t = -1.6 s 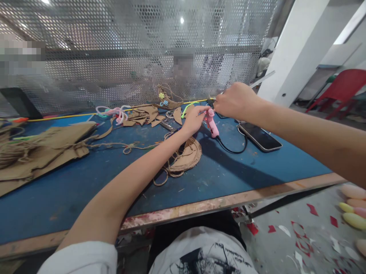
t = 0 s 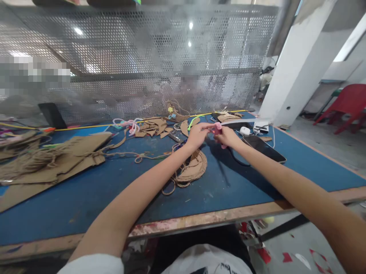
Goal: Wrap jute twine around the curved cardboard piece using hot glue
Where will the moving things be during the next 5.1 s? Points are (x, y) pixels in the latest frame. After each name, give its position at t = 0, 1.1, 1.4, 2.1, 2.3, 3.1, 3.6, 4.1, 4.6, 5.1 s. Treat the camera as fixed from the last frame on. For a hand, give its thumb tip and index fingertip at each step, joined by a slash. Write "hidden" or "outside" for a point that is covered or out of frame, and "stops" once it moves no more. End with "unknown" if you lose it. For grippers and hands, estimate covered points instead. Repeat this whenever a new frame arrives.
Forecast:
pink hot glue gun: (217, 129) (220, 137) (222, 136) (222, 136) (233, 123) (226, 127) (216, 143) (214, 145) stops
long translucent glue stick: (247, 122) (276, 140) (279, 146) (291, 162) (292, 152) (292, 143) (283, 168) (283, 168) (283, 169) (282, 173)
curved twine-wrapped cardboard piece: (193, 167) (193, 167) (193, 167) (193, 167) (193, 167) (195, 170) (184, 143) (189, 144) (189, 144) (184, 139)
jute twine: (169, 186) (169, 186) (169, 186) (169, 186) (169, 186) (169, 186) (174, 173) stops
left hand: (208, 132)/(215, 126) (200, 143)/(201, 147) (197, 145)/(201, 142) (192, 139)/(198, 137) (195, 150)/(194, 154) (202, 162)/(197, 154) (185, 137)/(182, 138) (189, 141)/(187, 142) (188, 140)/(184, 142) (184, 138)/(181, 137)
right hand: (213, 138)/(215, 135) (211, 147)/(213, 146) (212, 145)/(214, 144) (213, 141)/(217, 140) (223, 130)/(225, 131) (218, 133)/(222, 138) (212, 148)/(221, 149) (210, 147)/(218, 150) stops

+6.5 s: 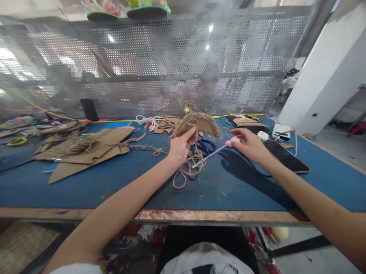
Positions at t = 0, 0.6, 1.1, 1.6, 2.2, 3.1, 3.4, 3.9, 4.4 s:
pink hot glue gun: (236, 142) (237, 149) stops
long translucent glue stick: (209, 155) hidden hidden hidden (200, 164) stops
curved twine-wrapped cardboard piece: (197, 123) (202, 132) (204, 133) (196, 135) (201, 140) (199, 143) (198, 145) (193, 145) (193, 147)
jute twine: (188, 166) (192, 167) (192, 166) (194, 165) (196, 166) (196, 166) (195, 168) stops
left hand: (198, 130)/(192, 128) (201, 144)/(194, 132) (200, 146)/(198, 135) (191, 139)/(192, 132) (192, 141)/(195, 133) (192, 142)/(196, 137) (196, 146)/(198, 137) (192, 141)/(193, 136) (194, 143)/(196, 136)
right hand: (229, 143)/(229, 135) (195, 136)/(200, 142) (199, 140)/(200, 145) (203, 139)/(211, 148) (212, 133)/(214, 138) (209, 140)/(211, 142) (207, 143)/(209, 145) (205, 145)/(205, 147) (203, 148)/(203, 149)

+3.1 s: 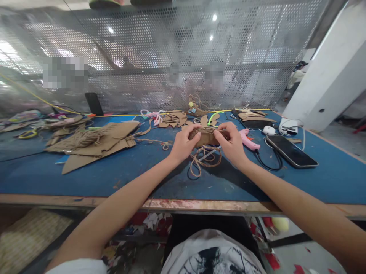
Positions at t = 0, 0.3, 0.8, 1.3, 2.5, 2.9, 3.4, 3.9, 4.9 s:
pink hot glue gun: (247, 140) (247, 140) (247, 140) (247, 140) (247, 140) (247, 140) (247, 140) (236, 137) (256, 112)
long translucent glue stick: (210, 154) (210, 154) (210, 154) (210, 154) (210, 154) (210, 154) (215, 150) (217, 148) (319, 130)
curved twine-wrapped cardboard piece: (206, 135) (205, 137) (200, 137) (200, 139) (201, 137) (199, 141) (200, 136) (198, 135) (194, 143)
jute twine: (202, 158) (202, 160) (201, 160) (201, 162) (202, 161) (205, 160) (194, 165) stops
left hand: (199, 134)/(203, 129) (203, 138)/(205, 129) (200, 133)/(200, 128) (202, 135)/(204, 128) (205, 138)/(204, 132) (208, 139)/(206, 131) (202, 132)/(199, 128) (202, 130)/(199, 126) (197, 133)/(195, 133)
right hand: (216, 132)/(218, 134) (214, 135)/(216, 137) (212, 137)/(213, 139) (211, 140)/(211, 141) (213, 137)/(217, 141) (212, 134)/(214, 136) (207, 140)/(206, 143) (232, 131)/(235, 125) (247, 120)/(246, 119)

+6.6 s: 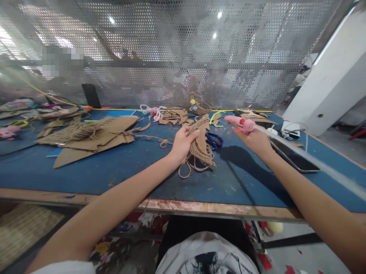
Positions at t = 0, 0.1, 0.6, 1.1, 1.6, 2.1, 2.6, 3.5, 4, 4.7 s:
pink hot glue gun: (241, 124) (245, 123) (246, 131) (253, 126) stops
long translucent glue stick: (312, 159) (314, 127) (305, 121) stops
curved twine-wrapped cardboard piece: (201, 139) (201, 139) (199, 139) (203, 141) (203, 143) (203, 151) (202, 154) (199, 154) (200, 159) (219, 187)
jute twine: (191, 164) (191, 164) (191, 164) (192, 167) (213, 156) (221, 157) (217, 161) (217, 162) (217, 163) (229, 162)
left hand: (201, 131)/(196, 128) (200, 132)/(197, 129) (198, 132)/(196, 124) (203, 133)/(201, 126) (206, 134)/(208, 124) (211, 135)/(216, 126) (211, 139)/(219, 131) (205, 123)/(208, 123) (217, 137)/(220, 139) (222, 153)/(220, 156)
right hand: (234, 129)/(235, 130) (237, 128)/(239, 132) (244, 141)/(257, 148) (204, 155)/(206, 149) (224, 134)/(226, 134) (222, 137)/(224, 123) (228, 138)/(225, 131) (229, 139)/(226, 138) (226, 142)/(222, 138) (218, 149)/(218, 147)

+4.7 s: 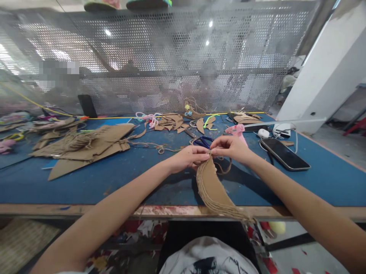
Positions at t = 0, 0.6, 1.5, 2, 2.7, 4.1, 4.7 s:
pink hot glue gun: (237, 132) (237, 132) (235, 124) (231, 113) (245, 120) (231, 133) (234, 136)
long translucent glue stick: (285, 123) (285, 123) (273, 120) (257, 114) hidden (243, 127) (246, 129)
curved twine-wrapped cardboard piece: (213, 190) (187, 121) (225, 164) (217, 133) (215, 131) (221, 129) (216, 125)
jute twine: (221, 165) (195, 153) (183, 140) (184, 124) (179, 128) (184, 129) (184, 126)
left hand: (213, 157)/(213, 159) (171, 130)/(173, 126) (206, 147)/(208, 147) (203, 125)/(203, 125) (203, 131)/(202, 129) (206, 134)/(199, 136) (204, 128)/(194, 132)
right hand: (210, 153)/(210, 151) (231, 155)/(245, 159) (233, 132)/(235, 139) (235, 128)/(238, 140) (245, 140)/(243, 141) (227, 145)/(231, 151) (229, 144)/(231, 151)

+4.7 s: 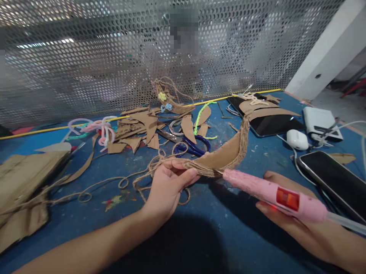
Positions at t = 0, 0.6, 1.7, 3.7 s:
pink hot glue gun: (276, 196) (271, 192) (265, 157) (265, 157)
long translucent glue stick: (347, 223) (347, 221) (229, 191) (229, 191)
curved twine-wrapped cardboard piece: (224, 156) (222, 154) outside (208, 244)
jute twine: (153, 169) (152, 169) (163, 192) (190, 183)
cardboard cutout with cream lacing: (257, 105) (257, 105) (257, 105) (225, 109)
left hand: (200, 170)/(180, 169) (199, 169)/(179, 169) (211, 231)/(205, 212) (204, 221)/(194, 209)
right hand: (258, 203)/(260, 211) (254, 196)/(251, 200) (245, 192)/(225, 162) (232, 114)/(234, 101)

